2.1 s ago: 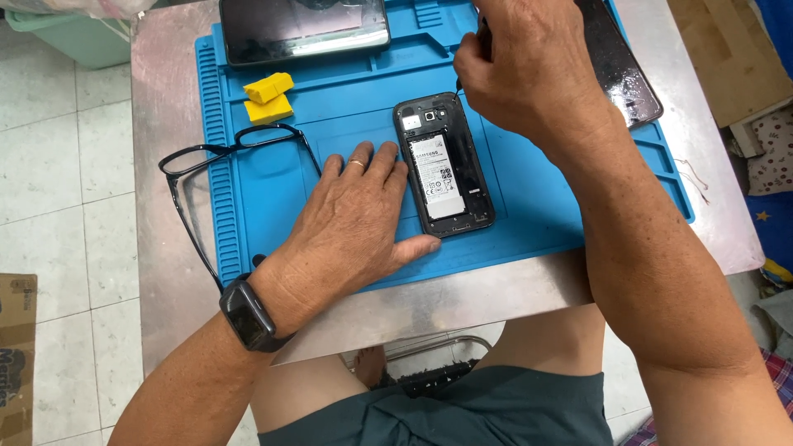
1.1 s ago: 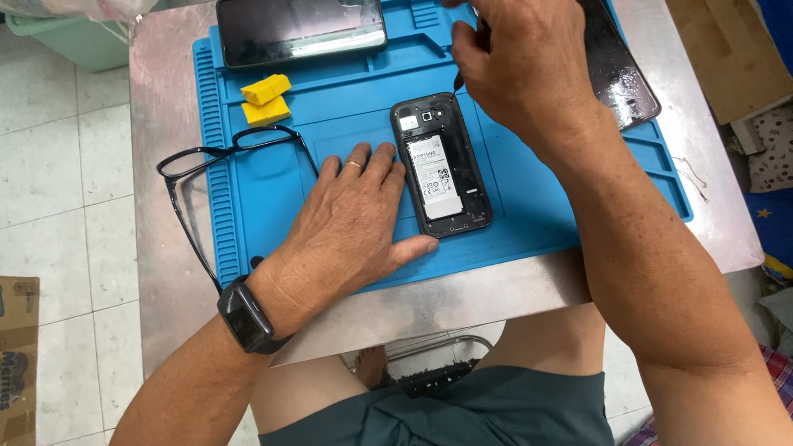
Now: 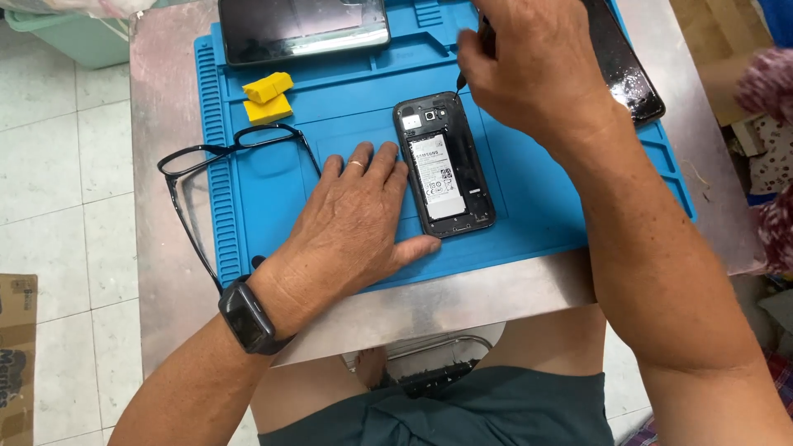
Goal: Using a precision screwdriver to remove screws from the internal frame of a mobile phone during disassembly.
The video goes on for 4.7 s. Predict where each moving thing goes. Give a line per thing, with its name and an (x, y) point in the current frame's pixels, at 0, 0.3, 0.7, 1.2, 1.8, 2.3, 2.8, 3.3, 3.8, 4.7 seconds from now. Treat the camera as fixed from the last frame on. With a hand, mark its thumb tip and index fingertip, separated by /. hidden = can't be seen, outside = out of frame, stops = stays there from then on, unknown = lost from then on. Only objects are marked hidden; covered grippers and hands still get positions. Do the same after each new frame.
right hand: (476, 30)/(478, 24) (479, 40)/(462, 19) (477, 39)/(453, 8) (474, 24)/(462, 3) (472, 28)/outside (473, 43)/outside (462, 22)/outside (453, 18)/outside (481, 33)/outside (460, 28)/(455, 1)

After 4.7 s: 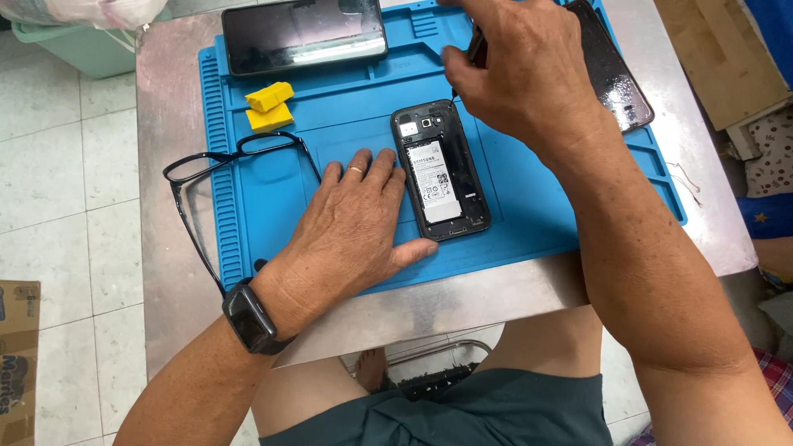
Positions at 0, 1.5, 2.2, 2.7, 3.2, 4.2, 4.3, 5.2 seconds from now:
right hand: (454, 38)/(449, 13) (457, 42)/(462, 15) (463, 32)/(442, 8) (453, 37)/(454, 19) (460, 34)/(440, 16) (451, 43)/(440, 17) (461, 50)/(429, 9) (447, 39)/(462, 17)

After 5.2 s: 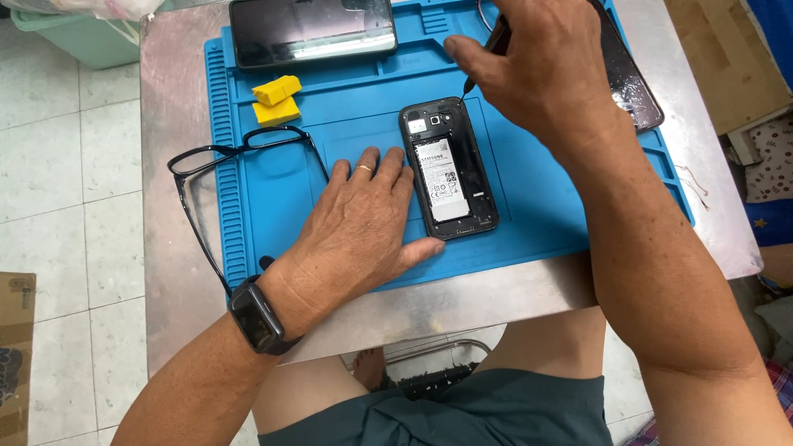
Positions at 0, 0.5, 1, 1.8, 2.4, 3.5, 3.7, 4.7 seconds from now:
black precision screwdriver: (494, 43) (494, 44) (476, 46) (481, 49) (439, 54) (419, 60) (409, 65) (421, 61)
right hand: (459, 36)/(476, 14) (469, 37)/(471, 12) (460, 44)/(457, 13) (462, 54)/(465, 25) (421, 42)/(430, 26) (405, 40)/(392, 24) (392, 59)/(364, 26) (406, 59)/(384, 10)

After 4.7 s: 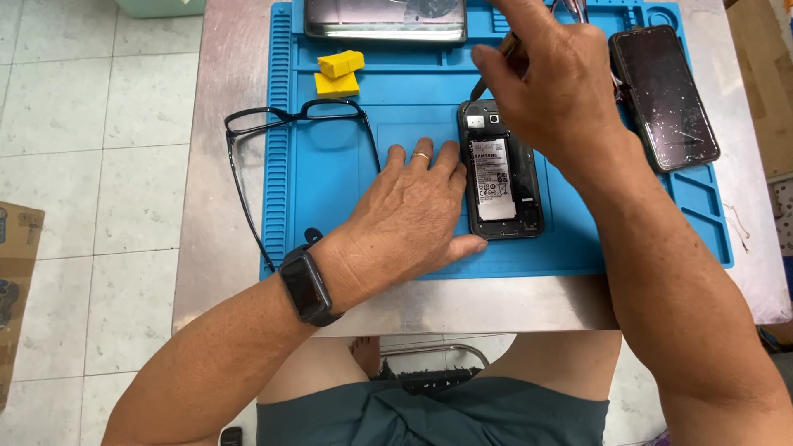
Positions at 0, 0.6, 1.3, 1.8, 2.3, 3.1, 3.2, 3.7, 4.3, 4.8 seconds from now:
right hand: (486, 52)/outside (483, 31)/outside (483, 51)/(472, 12) (482, 50)/(484, 8) (497, 38)/(471, 5) (475, 42)/(481, 12) (486, 50)/(485, 8) (493, 33)/(476, 7) (474, 38)/(464, 12) (492, 35)/(489, 24)

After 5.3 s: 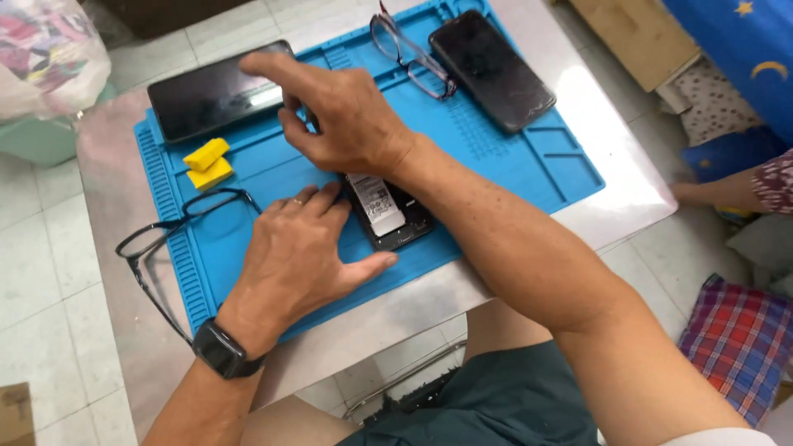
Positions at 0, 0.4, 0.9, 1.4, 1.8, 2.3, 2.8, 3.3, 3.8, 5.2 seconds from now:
black precision screwdriver: (310, 119) (303, 121) (298, 119) (291, 107) (292, 104) (306, 99) (302, 102) (308, 98) (294, 118) (317, 120)
right hand: (292, 113)/(249, 68) (285, 112)/(248, 69) (277, 97)/(233, 62) (292, 110)/(240, 73) (279, 112)/(245, 75) (304, 105)/(262, 64) (294, 108)/(258, 66) (303, 108)/(277, 74) (309, 120)/(256, 101) (306, 132)/(294, 117)

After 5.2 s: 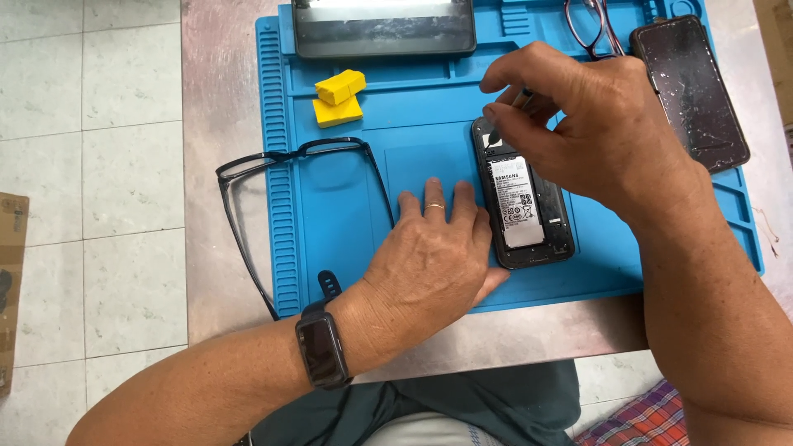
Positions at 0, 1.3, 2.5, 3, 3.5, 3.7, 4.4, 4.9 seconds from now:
black precision screwdriver: (517, 103) (539, 107) (524, 111) (535, 104) (529, 103) (534, 101) stops
left hand: (507, 276)/(470, 213) (506, 276)/(471, 216) (502, 276)/(470, 216) (501, 275)/(470, 213) (479, 245)/(465, 185) (481, 199)/(461, 178) (571, 264)/(566, 264) (576, 261)/(576, 267)
right hand: (491, 110)/(493, 89) (497, 103)/(511, 75) (501, 93)/(490, 81) (504, 102)/(494, 63) (527, 105)/(498, 56) (503, 94)/(510, 65) (523, 99)/(508, 55) (528, 101)/(504, 55)

